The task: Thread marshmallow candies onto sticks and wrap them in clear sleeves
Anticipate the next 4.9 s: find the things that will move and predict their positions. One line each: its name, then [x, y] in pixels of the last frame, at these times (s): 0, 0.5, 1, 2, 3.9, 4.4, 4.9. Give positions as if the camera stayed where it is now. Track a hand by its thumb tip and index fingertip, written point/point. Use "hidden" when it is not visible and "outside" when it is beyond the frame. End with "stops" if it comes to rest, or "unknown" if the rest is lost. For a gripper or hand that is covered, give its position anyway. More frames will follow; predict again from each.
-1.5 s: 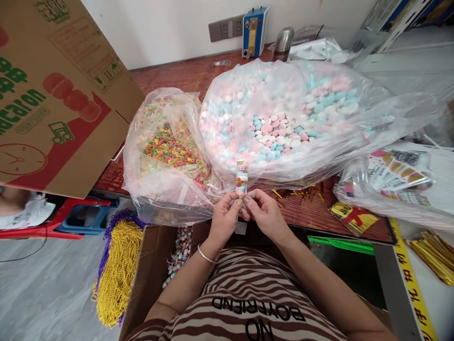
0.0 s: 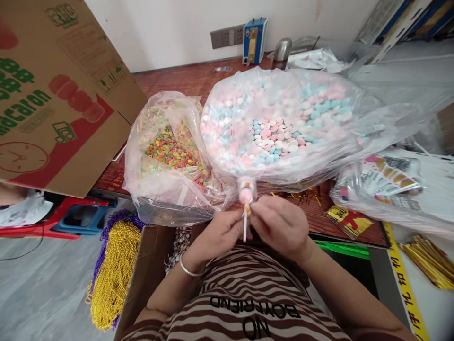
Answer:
wrapped marshmallow skewer: [246, 198] [232, 213] [219, 219] [150, 255] hidden hidden hidden
left hand: [247, 221]/[257, 224] [231, 203]/[205, 172] [229, 213]/[200, 180] [157, 264]/[157, 253] [268, 245]/[279, 227] [207, 209]/[211, 204] [176, 159]/[173, 151]
right hand: [252, 213]/[245, 212] [237, 230]/[236, 239] [225, 231]/[228, 239] [177, 250]/[172, 250] unknown

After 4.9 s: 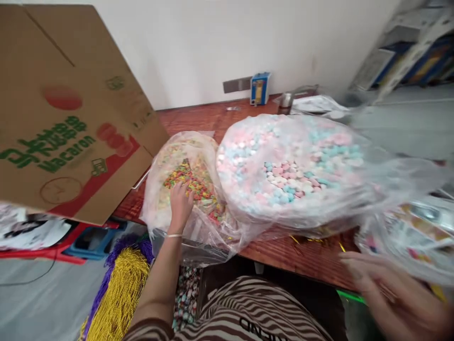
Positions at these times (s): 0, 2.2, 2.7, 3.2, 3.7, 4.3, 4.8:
plastic bag of colorful cereal rings: [189, 194] [184, 190] [180, 187] [181, 194] [180, 192] [180, 186] [180, 186]
red cereal ring: hidden hidden hidden hidden hidden [212, 217] [199, 235]
left hand: [193, 192]/[191, 184] [153, 213]/[156, 222] unknown
right hand: [355, 277]/[341, 264] [175, 206]/[180, 211] [173, 218]/[173, 216] [185, 249]/[189, 243] [213, 249]/[214, 240] [212, 215]/[213, 218] [197, 228]/[201, 233]

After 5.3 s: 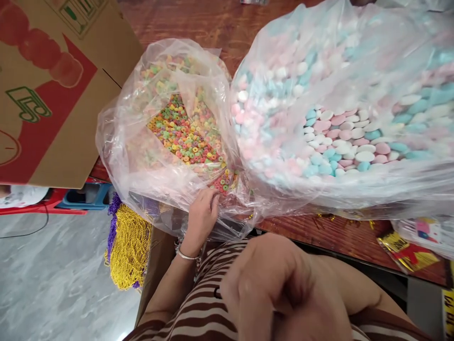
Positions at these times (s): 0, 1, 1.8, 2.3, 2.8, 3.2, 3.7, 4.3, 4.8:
left hand: [217, 197]/[222, 193] [215, 188]/[213, 182] [217, 189]/[218, 186] [213, 185]/[206, 178] [298, 198]/[288, 185] [299, 197]/[294, 189] [291, 205]/[290, 198] [298, 198]/[314, 184] [258, 174]/[260, 174]

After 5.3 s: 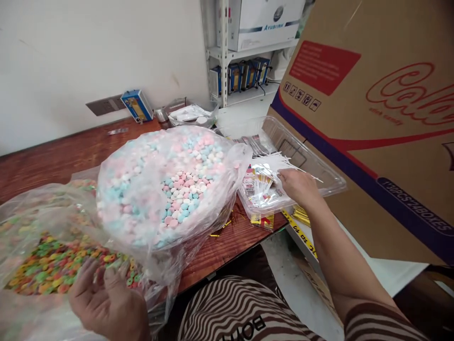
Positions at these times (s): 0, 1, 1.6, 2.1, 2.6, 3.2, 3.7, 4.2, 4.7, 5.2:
white plastic stick: hidden [192, 247] [206, 194] [212, 198] [212, 198] [211, 199] [198, 203] stops
right hand: [282, 175]/[280, 179] [200, 256]/[189, 253] [206, 197]/[206, 199] [211, 200]/[210, 204] [212, 201]/[210, 204] [214, 204]/[206, 197] [207, 211]/[196, 201] [203, 216]/[192, 206] [201, 214]/[193, 205] [199, 213]/[192, 206]

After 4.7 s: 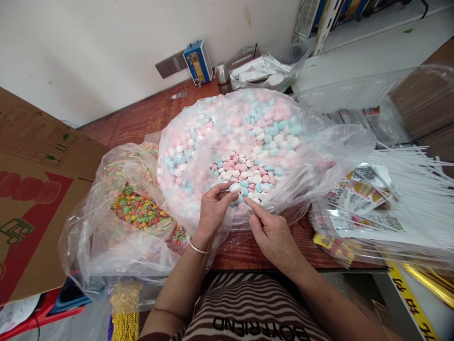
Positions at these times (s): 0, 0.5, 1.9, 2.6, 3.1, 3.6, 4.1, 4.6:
white plastic stick: [243, 199] [244, 199] [165, 235] [161, 227] [166, 227] [164, 225] [171, 232] [173, 240]
white marshmallow: [235, 189] [238, 192] [161, 232] [157, 224] [161, 224] [161, 222] [167, 228] [169, 235]
green cereal ring: hidden hidden hidden [152, 220] [158, 221] [159, 220] [165, 225] [168, 230]
yellow cereal ring: hidden hidden hidden hidden hidden [158, 218] [164, 223] [166, 228]
left hand: [240, 193]/[235, 184] [240, 196]/[238, 187] [150, 215]/[155, 213] [152, 220]/[152, 218] [152, 211]/[157, 209] [155, 216]/[155, 216] [161, 223]/[161, 222] [162, 229]/[164, 228]
right hand: [251, 213]/[241, 197] [248, 210]/[240, 198] [162, 239]/[167, 244] [160, 229]/[162, 234] [164, 230]/[168, 236] [164, 228]/[168, 234] [170, 234]/[175, 241] [170, 242]/[175, 250]

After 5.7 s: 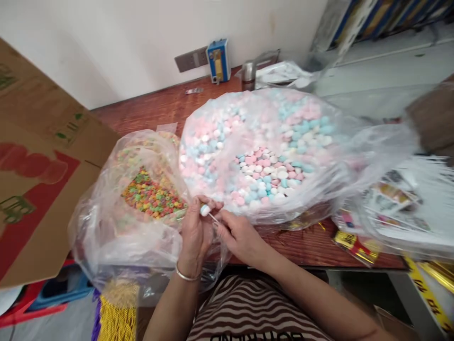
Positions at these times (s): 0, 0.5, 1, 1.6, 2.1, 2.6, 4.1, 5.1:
white plastic stick: [213, 218] [264, 200] [303, 193] [296, 195] [294, 196] [294, 195] [284, 203] [260, 206]
white marshmallow: [205, 210] [262, 194] [300, 187] [294, 190] [292, 190] [291, 190] [281, 198] [257, 202]
pink marshmallow: hidden hidden hidden hidden hidden [264, 177] [264, 177] [249, 186]
yellow cereal ring: hidden hidden [297, 180] [290, 182] [288, 182] [288, 183] [276, 191] [253, 195]
left hand: [200, 197]/[210, 204] [252, 175]/[263, 183] [251, 162]/[253, 163] [263, 171]/[266, 171] [265, 174]/[269, 175] [263, 183]/[268, 179] [268, 181]/[262, 174] [242, 203]/[240, 183]
right hand: [217, 224]/[215, 229] [266, 202]/[261, 210] [303, 196]/[292, 202] [298, 199]/[291, 208] [295, 200]/[290, 208] [295, 199]/[289, 208] [285, 201]/[286, 217] [261, 208]/[263, 218]

